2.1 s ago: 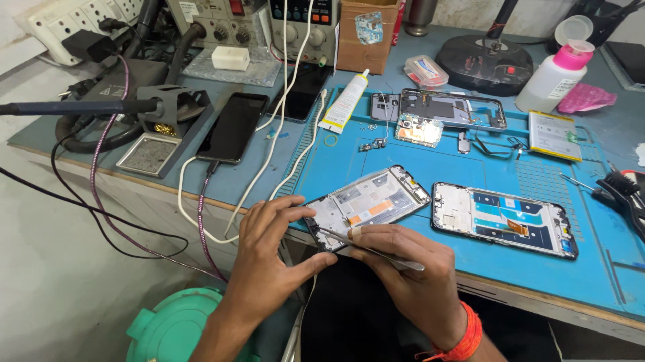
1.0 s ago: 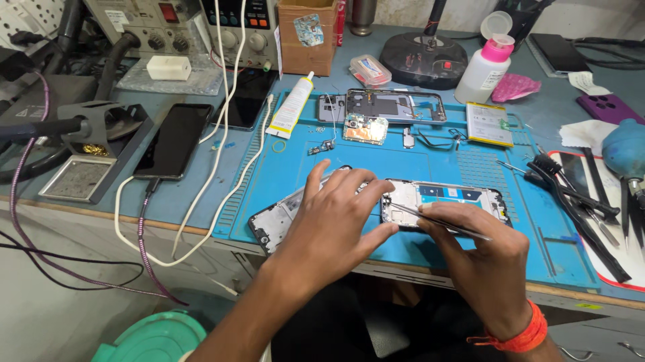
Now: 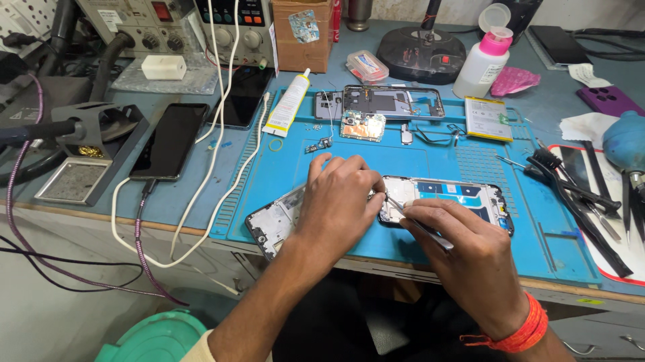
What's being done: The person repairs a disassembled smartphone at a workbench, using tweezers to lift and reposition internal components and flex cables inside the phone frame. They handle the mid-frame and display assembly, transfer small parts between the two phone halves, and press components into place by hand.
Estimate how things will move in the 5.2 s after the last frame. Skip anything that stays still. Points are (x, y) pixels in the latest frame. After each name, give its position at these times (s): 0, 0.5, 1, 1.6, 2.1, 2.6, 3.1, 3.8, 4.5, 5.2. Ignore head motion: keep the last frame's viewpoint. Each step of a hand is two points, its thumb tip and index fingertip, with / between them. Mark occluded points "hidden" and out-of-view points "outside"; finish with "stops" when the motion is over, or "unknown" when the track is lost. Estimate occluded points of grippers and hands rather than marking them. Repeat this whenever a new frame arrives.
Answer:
metal tweezers: (420, 223) (429, 220) (448, 223) (467, 222) (467, 222) (472, 220) (476, 221) (474, 222) (534, 213) (470, 161)
gray phone mid-frame with orange strip: (287, 213) (287, 213) (287, 213) (287, 213) (313, 210) (314, 204) (314, 202) (311, 203) (300, 204) (312, 203)
left hand: (380, 196)/(377, 193) (379, 194)/(378, 190) (383, 189)/(379, 181) (343, 183)/(335, 165) (298, 265)/(259, 184) (294, 262)/(257, 193) (296, 260)/(257, 191) (288, 258)/(250, 189) (272, 250)/(242, 191) (360, 151)/(362, 115)
right hand: (410, 226)/(410, 209) (414, 223)/(417, 207) (429, 222)/(436, 208) (444, 220)/(454, 203) (445, 221)/(454, 202) (450, 220)/(461, 201) (452, 219)/(463, 201) (452, 219)/(463, 201) (512, 207)/(522, 194) (476, 174)/(476, 161)

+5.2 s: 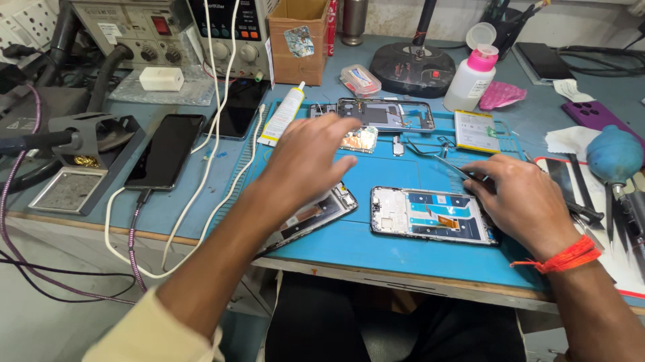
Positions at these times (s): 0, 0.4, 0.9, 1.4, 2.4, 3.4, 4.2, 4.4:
metal tweezers: (462, 172) (458, 175) (456, 175) (475, 180) stops
phone motherboard with copper shield: (359, 139) (352, 138) (354, 142) (409, 135) (456, 185) (392, 198) (403, 205) (403, 205)
left hand: (353, 161)/(356, 126) (338, 143)/(336, 121) (334, 130)/(336, 122) (380, 127)/(380, 124) (382, 186)/(383, 177) (359, 202)/(362, 179) (348, 226)/(345, 189) (287, 253)/(253, 178)
right hand: (467, 184)/(467, 172) (467, 184)/(468, 174) (464, 184)/(466, 173) (433, 182)/(470, 122) (513, 193)/(426, 155) (399, 227)/(396, 151) (411, 239)/(404, 165) (409, 239)/(404, 164)

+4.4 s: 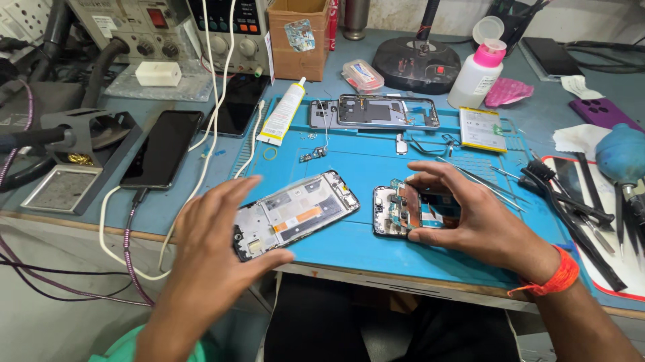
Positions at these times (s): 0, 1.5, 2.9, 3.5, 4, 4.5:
phone motherboard with copper shield: (406, 205) (409, 205) (395, 211) stops
left hand: (288, 254)/(252, 177) (272, 265)/(217, 198) (374, 252)/(372, 209) (386, 247)/(370, 203) (385, 244)/(369, 205) (386, 242)/(373, 207)
right hand: (411, 239)/(407, 163) (417, 240)/(414, 170) (409, 244)/(390, 162) (409, 246)/(385, 166) (405, 246)/(385, 168) (401, 247)/(389, 192)

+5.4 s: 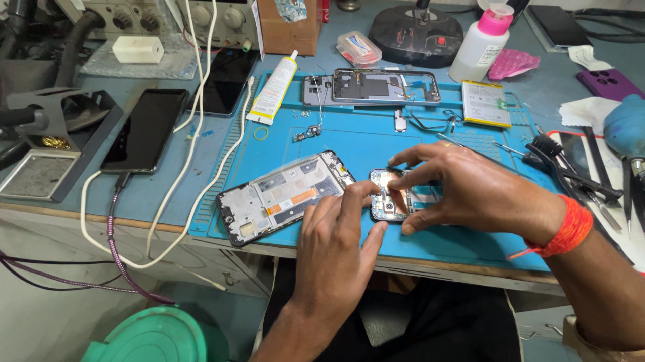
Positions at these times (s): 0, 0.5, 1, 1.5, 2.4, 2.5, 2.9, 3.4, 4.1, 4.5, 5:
phone display frame with blue strips: (427, 195) (429, 197) (437, 159) (431, 189) (439, 230) (438, 230) (438, 230) (439, 234) (430, 232) (432, 229) (432, 224)
phone motherboard with copper shield: (389, 195) (390, 195) (405, 137) (425, 136) (439, 181) (439, 181) (438, 182) (441, 187) (428, 176) (427, 173) (423, 169)
left hand: (385, 227)/(371, 191) (375, 224)/(369, 190) (393, 162)/(391, 145) (392, 137)/(406, 136) (420, 168)/(427, 174) (421, 168)/(428, 174) (418, 172)/(426, 175) (423, 177)/(432, 180) (403, 171)/(408, 162) (403, 171)/(405, 161) (398, 169)/(403, 161)
right hand: (400, 238)/(392, 197) (409, 232)/(391, 188) (407, 179)/(421, 123) (508, 114)/(484, 91) (426, 156)/(418, 160) (427, 156)/(419, 160) (421, 160)/(416, 160) (424, 163)/(421, 165) (444, 204)/(437, 141) (447, 199)/(446, 163) (443, 193)/(447, 161)

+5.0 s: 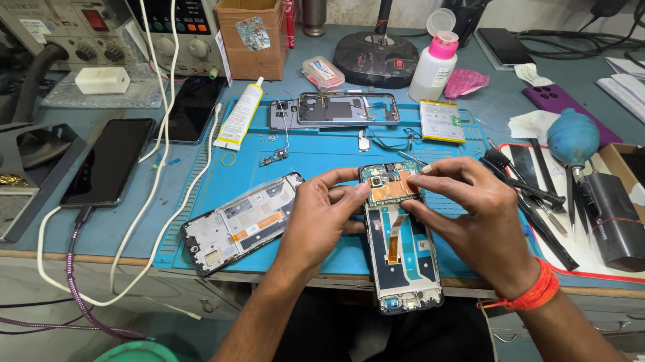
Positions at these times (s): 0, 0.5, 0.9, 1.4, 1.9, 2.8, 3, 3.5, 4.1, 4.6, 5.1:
phone display frame with blue strips: (400, 237) (400, 237) (397, 240) (397, 241) (400, 246) (395, 245) (394, 245) (383, 206) (402, 217) (397, 220) (397, 220)
phone motherboard with copper shield: (390, 184) (391, 185) (388, 187) (391, 189) (398, 194) (392, 191) (390, 192) (344, 176) (356, 214) stops
left hand: (367, 185)/(372, 176) (366, 186)/(370, 178) (365, 186)/(373, 181) (362, 188)/(369, 182) (367, 191)/(380, 189) (384, 202)/(379, 180) (381, 203)/(377, 182) (355, 186)/(326, 165) (362, 251)/(352, 193) (374, 258)/(363, 219) (382, 254)/(363, 220)
right hand: (410, 206)/(410, 175) (411, 207)/(413, 175) (408, 213)/(412, 179) (417, 201)/(423, 162) (423, 195)/(410, 187) (424, 191)/(408, 194) (418, 191)/(403, 196) (395, 272)/(426, 174) (428, 258)/(411, 191) (390, 241)/(384, 220) (395, 231)/(388, 218)

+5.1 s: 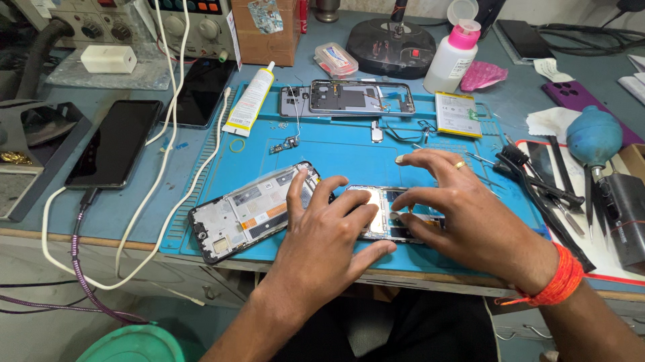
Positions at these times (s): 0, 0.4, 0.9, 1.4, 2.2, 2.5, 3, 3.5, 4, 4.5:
metal tweezers: (478, 176) (478, 176) (478, 176) (478, 176) (482, 171) (531, 232) (441, 273) (500, 271) (496, 254) (520, 241)
left hand: (390, 248)/(372, 214) (386, 245)/(372, 212) (388, 242)/(374, 211) (383, 243)/(374, 208) (385, 241)/(371, 211) (384, 244)/(372, 213) (384, 243)/(371, 212) (383, 243)/(370, 213) (416, 239)/(413, 214) (195, 122)/(189, 117)
right hand: (404, 226)/(398, 213) (401, 228)/(394, 217) (400, 231)/(396, 210) (391, 232)/(388, 217) (473, 163)/(479, 161) (493, 229)/(510, 210) (426, 263)/(437, 257) (476, 250)/(490, 249) (488, 246)/(493, 247) (516, 236)/(521, 230)

